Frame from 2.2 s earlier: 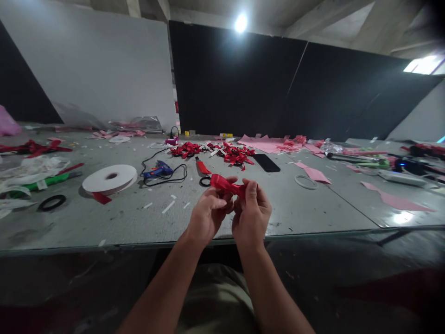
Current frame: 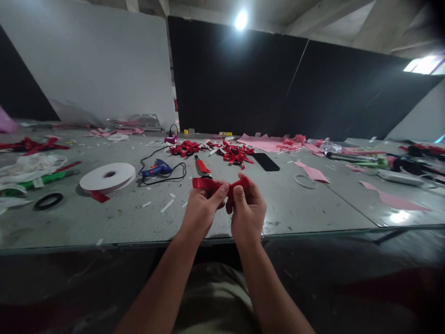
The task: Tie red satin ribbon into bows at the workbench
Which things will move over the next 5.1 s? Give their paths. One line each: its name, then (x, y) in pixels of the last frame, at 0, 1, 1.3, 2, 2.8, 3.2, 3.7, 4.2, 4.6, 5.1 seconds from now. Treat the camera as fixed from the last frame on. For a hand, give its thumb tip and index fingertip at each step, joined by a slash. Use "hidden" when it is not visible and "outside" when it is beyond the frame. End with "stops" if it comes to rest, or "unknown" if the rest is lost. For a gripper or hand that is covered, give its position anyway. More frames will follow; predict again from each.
left hand: (230, 185)/(227, 187) (229, 193)/(226, 177) (227, 186)/(226, 201) (225, 188)/(228, 193) (212, 178)/(214, 189) (230, 189)/(229, 190) (231, 193)/(229, 197) (226, 183)/(227, 193) (221, 179)/(223, 186) (219, 181)/(220, 181)
right hand: (237, 184)/(237, 176) (231, 188)/(227, 186) (235, 185)/(230, 188) (230, 189)/(225, 194) (239, 184)/(231, 189) (244, 180)/(234, 187) (230, 185)/(222, 186) (236, 184)/(228, 186) (238, 181)/(227, 185) (220, 194)/(219, 189)

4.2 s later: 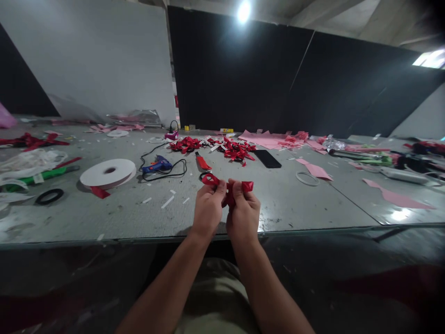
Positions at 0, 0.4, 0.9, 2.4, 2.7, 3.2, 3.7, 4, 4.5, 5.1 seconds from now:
red satin ribbon bow: (228, 188) (225, 187) (221, 181) (213, 177) (227, 191) (234, 187) (237, 187) (225, 191) (213, 201) (220, 202)
left hand: (227, 180)/(228, 190) (222, 176)/(224, 183) (220, 177)/(221, 177) (217, 179)/(216, 183) (230, 192)/(233, 203) (230, 193)/(233, 204) (231, 202)/(231, 186) (224, 188)/(228, 194) (213, 182)/(218, 190) (216, 182)/(220, 186)
right hand: (238, 181)/(229, 182) (240, 178)/(228, 182) (221, 190)/(220, 186) (223, 196)/(218, 199) (226, 191)/(223, 188) (233, 186)/(230, 191) (237, 185)/(234, 190) (223, 196)/(223, 190) (224, 203)/(216, 205) (230, 197)/(223, 187)

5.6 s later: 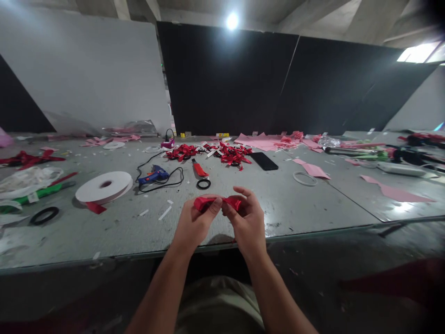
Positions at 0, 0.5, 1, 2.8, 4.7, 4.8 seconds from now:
red satin ribbon bow: (220, 203) (208, 197) (216, 201) (221, 197) (223, 197) (224, 200)
right hand: (223, 203)/(233, 189) (214, 213)/(226, 193) (214, 210)/(216, 195) (226, 197)/(219, 193) (231, 200)/(229, 194) (231, 200)/(229, 198)

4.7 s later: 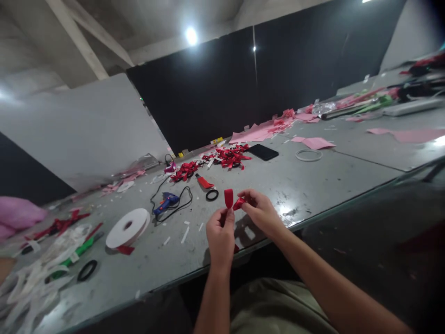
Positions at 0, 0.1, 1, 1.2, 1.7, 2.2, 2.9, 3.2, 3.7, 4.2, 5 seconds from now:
red satin ribbon bow: (232, 203) (234, 205) (242, 202) (237, 203) (230, 206) (225, 206) (222, 210) (224, 211) (226, 212) (228, 212) (227, 216)
left hand: (232, 209)/(233, 212) (234, 210)/(235, 213) (244, 209)/(244, 208) (241, 206)/(244, 213) (230, 208)/(236, 219) (225, 208)/(230, 224) (224, 209)/(223, 207) (222, 209)/(224, 209) (223, 209)/(225, 213) (203, 212)/(223, 212) (226, 211)/(227, 213)
right hand: (241, 203)/(237, 198) (241, 203)/(238, 201) (249, 196)/(247, 191) (248, 200)/(244, 195) (240, 199)/(237, 206) (235, 198)/(235, 212) (229, 207)/(230, 210) (237, 211)/(235, 192) (228, 215)/(225, 206) (230, 208)/(230, 211) (229, 213)/(234, 218)

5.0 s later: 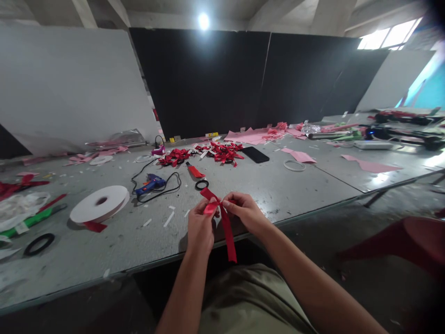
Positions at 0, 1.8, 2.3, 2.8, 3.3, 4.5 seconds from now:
red satin ribbon bow: (220, 204) (228, 172) (233, 169) stops
blue hot glue gun: (152, 185) (156, 179) (146, 173) (156, 168) (177, 181) (178, 179)
small black ring: (202, 185) (202, 185) (200, 188) (208, 181) (208, 179) (208, 177)
left hand: (218, 199)/(218, 203) (159, 188)/(155, 180) (144, 183)/(134, 175) (167, 172)/(164, 178) (185, 186)/(178, 191) (186, 185)/(180, 190)
right hand: (222, 202)/(224, 208) (225, 167)/(226, 161) (205, 193)/(205, 190) (208, 179)/(208, 182) (210, 173)/(212, 180) (212, 173)/(213, 178)

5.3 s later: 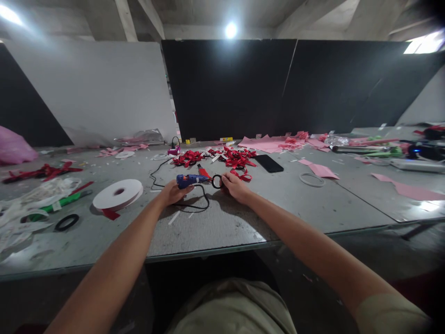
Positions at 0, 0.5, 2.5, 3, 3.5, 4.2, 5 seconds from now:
blue hot glue gun: (188, 181) (188, 181) (185, 180) (155, 162) (155, 178) (151, 180) (151, 180)
small black ring: (217, 182) (217, 180) (219, 179) (219, 178) (218, 181) (211, 178) (199, 178)
left hand: (194, 188)/(189, 191) (194, 187)/(189, 191) (193, 187)/(189, 188) (161, 170)/(160, 166) (159, 181)/(150, 175) (210, 184)/(208, 188) (202, 180)/(200, 183)
right hand: (221, 177)/(221, 183) (220, 176)/(222, 182) (222, 173)/(224, 178) (222, 173)/(224, 179) (220, 175)/(223, 180) (216, 178)/(216, 182) (240, 176)/(238, 178)

